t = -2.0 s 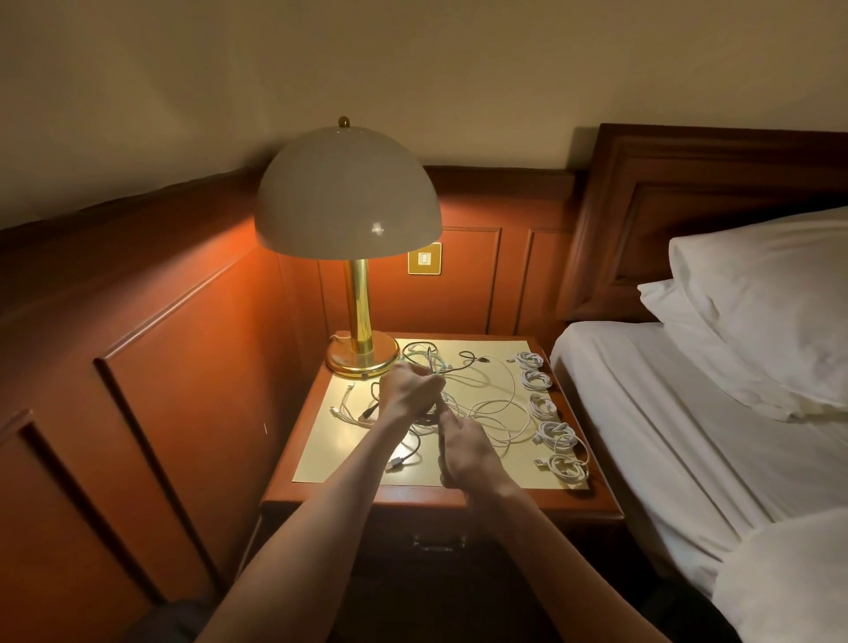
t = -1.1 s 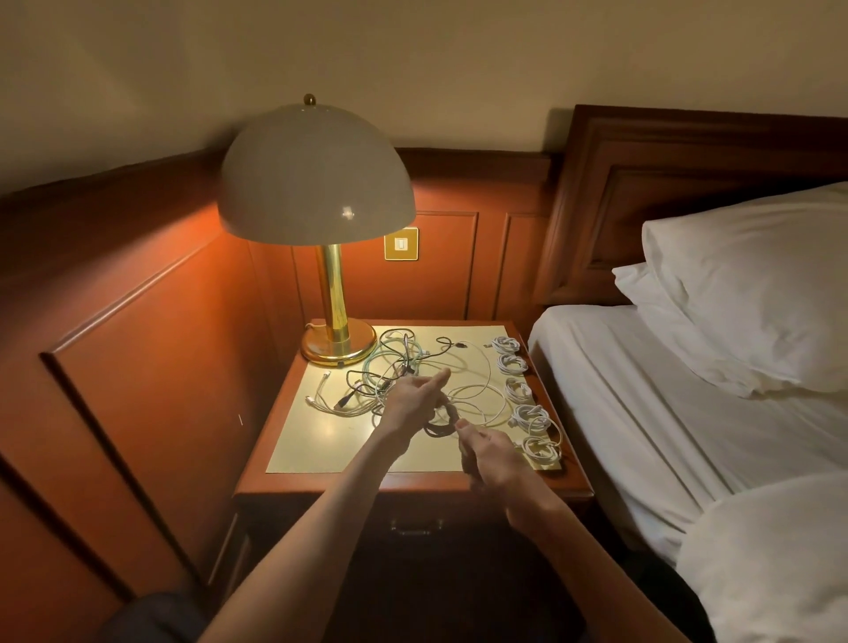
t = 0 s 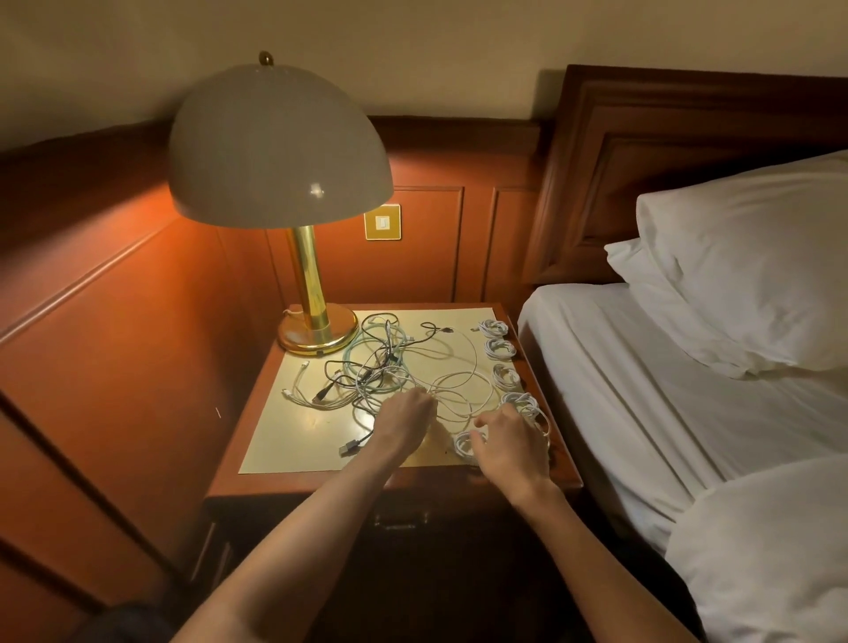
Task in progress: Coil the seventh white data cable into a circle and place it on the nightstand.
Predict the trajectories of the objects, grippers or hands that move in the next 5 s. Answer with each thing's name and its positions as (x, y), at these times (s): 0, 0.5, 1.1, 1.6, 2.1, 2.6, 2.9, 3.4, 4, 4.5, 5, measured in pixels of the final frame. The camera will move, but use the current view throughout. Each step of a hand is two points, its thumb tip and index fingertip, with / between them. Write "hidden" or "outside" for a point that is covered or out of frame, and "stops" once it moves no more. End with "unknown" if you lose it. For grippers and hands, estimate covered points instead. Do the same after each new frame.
white data cable: (453, 387) (450, 257) (396, 19) (429, 165) (364, 344) (392, 271) (360, 406) (410, 398) (400, 388) (394, 420) (353, 477)
left hand: (427, 411)/(428, 414) (429, 236)/(427, 234) (329, 54)/(333, 65) (313, 91)/(340, 126) (317, 330)/(306, 382) (310, 328)/(296, 376) (335, 375)/(336, 413) (344, 404)/(358, 427) (366, 407)/(391, 444) (332, 390)/(392, 383) (374, 448)/(407, 474)
right hand: (473, 423)/(475, 414) (448, 284)/(443, 280) outside/(424, 30) (405, 79)/(383, 125) (419, 335)/(414, 255) (422, 274)/(405, 309) (379, 394)/(375, 301) (410, 345)/(393, 333) (392, 336)/(376, 343) (386, 379)/(370, 386) (372, 427)/(383, 416)

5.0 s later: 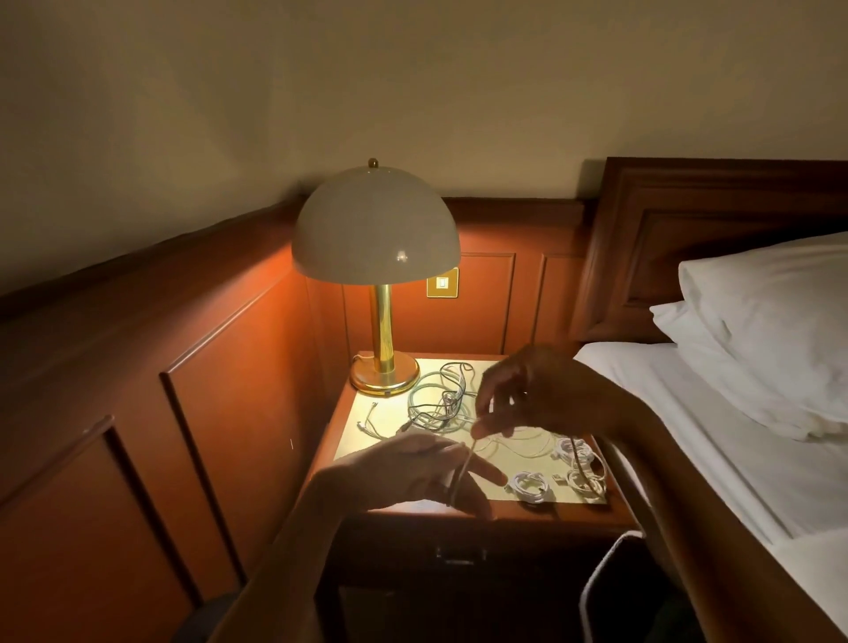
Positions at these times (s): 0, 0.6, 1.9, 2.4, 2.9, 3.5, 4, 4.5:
white data cable: (466, 457) (469, 440) (404, 398) (450, 433) (434, 455) (427, 420) (436, 424) (461, 456)
left hand: (470, 449)/(492, 476) (457, 420)/(471, 433) (388, 362)/(403, 353) (455, 434)/(459, 466) (443, 422)/(451, 435) (428, 403)/(432, 377) (427, 395)/(447, 390) (461, 454)/(458, 483)
right hand: (472, 429)/(480, 421) (468, 438)/(468, 438) (439, 449)/(427, 459) (462, 424)/(459, 429) (442, 477)/(436, 479) (444, 414)/(428, 421) (448, 447)/(437, 446) (464, 448)/(473, 452)

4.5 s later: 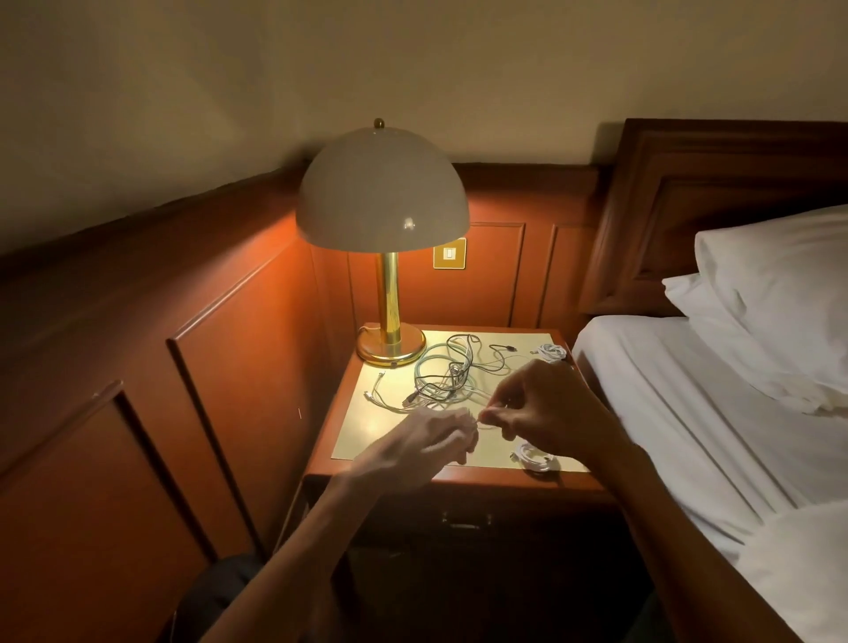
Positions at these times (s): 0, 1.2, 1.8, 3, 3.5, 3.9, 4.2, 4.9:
white data cable: (470, 423) (463, 407) (465, 419) (463, 440) (475, 446) (460, 461) (457, 453) (444, 441)
left hand: (470, 422)/(467, 449) (453, 373)/(460, 395) (466, 384)/(468, 412) (470, 397)/(452, 436) (482, 404)/(458, 450) (469, 414)/(455, 462) (455, 399)/(464, 453) (444, 399)/(440, 427)
right hand: (473, 415)/(482, 419) (470, 399)/(476, 380) (471, 423)/(466, 388) (484, 436)/(484, 422) (494, 405)/(486, 393) (473, 421)/(472, 413) (461, 419)/(445, 422) (449, 436)/(438, 444)

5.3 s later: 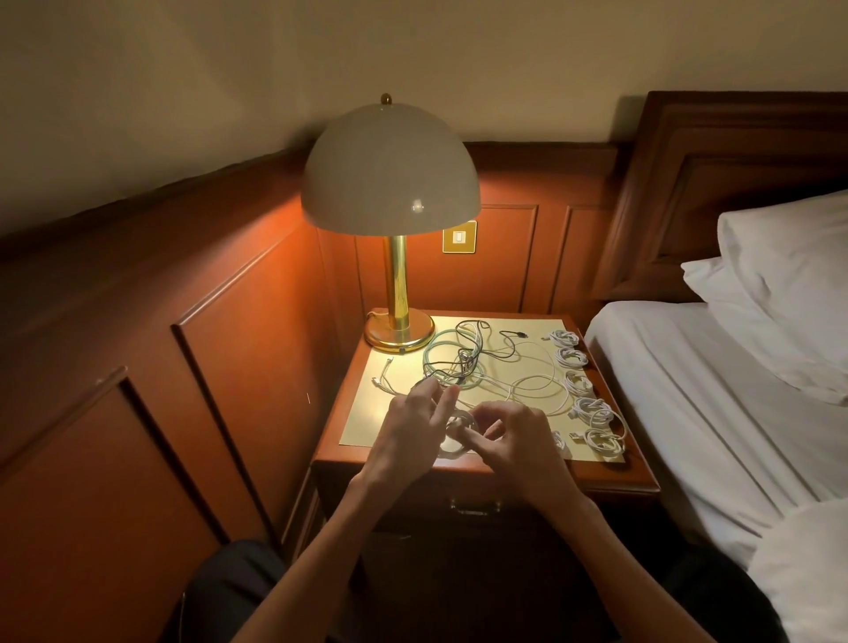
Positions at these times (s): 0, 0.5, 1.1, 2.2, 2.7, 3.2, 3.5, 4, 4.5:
white data cable: (457, 431) (463, 435) (467, 432) (464, 421) (472, 402) (453, 408) (460, 398) stops
left hand: (456, 384)/(452, 404) (464, 409)/(468, 426) (461, 419)/(461, 426) (463, 392)/(453, 427) (466, 372)/(464, 397) (458, 379)/(451, 384) (459, 371)/(455, 385) (456, 365)/(453, 396) (456, 377)/(445, 394)
right hand: (447, 428)/(457, 422) (465, 415)/(469, 417) (487, 401)/(483, 408) (490, 415)/(473, 390) (486, 380)/(478, 371) (459, 395)/(453, 390) (457, 400)/(455, 385) (469, 388)/(468, 378) (486, 383)/(489, 385)

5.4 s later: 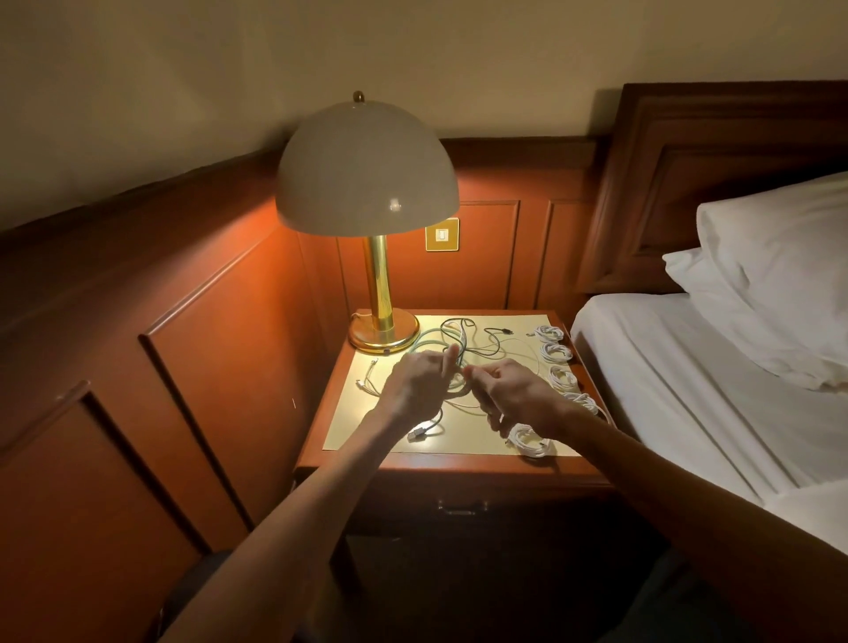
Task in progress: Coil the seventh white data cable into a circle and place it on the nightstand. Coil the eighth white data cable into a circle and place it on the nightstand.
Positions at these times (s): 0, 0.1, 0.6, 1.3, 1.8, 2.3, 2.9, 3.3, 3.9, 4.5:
white data cable: (456, 382) (449, 384) (440, 385) (494, 404) (547, 382) (541, 392) (511, 402) stops
white data cable: (518, 384) (518, 384) (518, 384) (518, 384) (514, 379) (505, 344) (506, 301) (497, 216) (462, 21) (478, 168)
left hand: (459, 341)/(446, 383) (456, 344)/(433, 386) (446, 347)/(429, 384) (502, 365)/(487, 401) (501, 391)/(501, 383) (498, 346)/(492, 349) (480, 302)/(478, 303) (483, 211)/(484, 214) outside (426, 320)/(412, 296)
right hand: (466, 367)/(476, 399) (464, 369)/(469, 397) (462, 381)/(468, 406) (508, 398)/(501, 392) (565, 378)/(564, 370) (558, 387)/(555, 384) (513, 387)/(530, 403) (502, 296)/(530, 267) (471, 104)/(461, 126) (445, 238)/(435, 254)

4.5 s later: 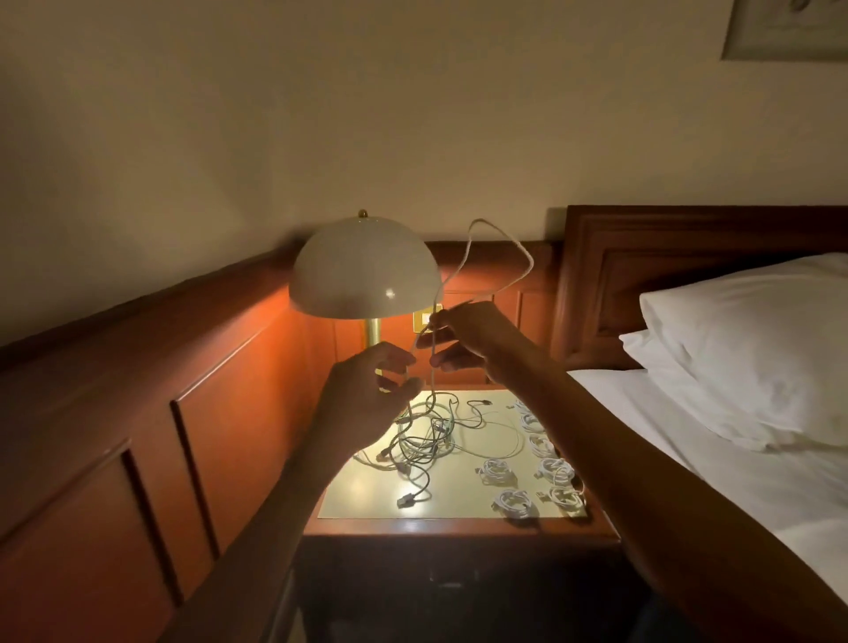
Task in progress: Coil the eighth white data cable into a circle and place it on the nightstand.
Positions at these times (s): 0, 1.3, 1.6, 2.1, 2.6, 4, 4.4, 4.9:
white data cable: (457, 272) (438, 326) (410, 365) (445, 381) (423, 389) (382, 424) (405, 413) (401, 442)
left hand: (422, 381)/(411, 362) (355, 367)/(352, 397) (386, 354)/(395, 381) (410, 377)/(426, 403) (418, 418)/(441, 438) (366, 378)/(389, 370) (399, 429)/(399, 468) (399, 388)/(415, 391)
right hand: (434, 320)/(427, 332) (450, 332)/(440, 335) (419, 367)/(414, 386) (422, 378)/(412, 374) (426, 375)/(421, 377) (398, 456)/(384, 468) (420, 394)/(432, 395) (403, 450)/(399, 457)

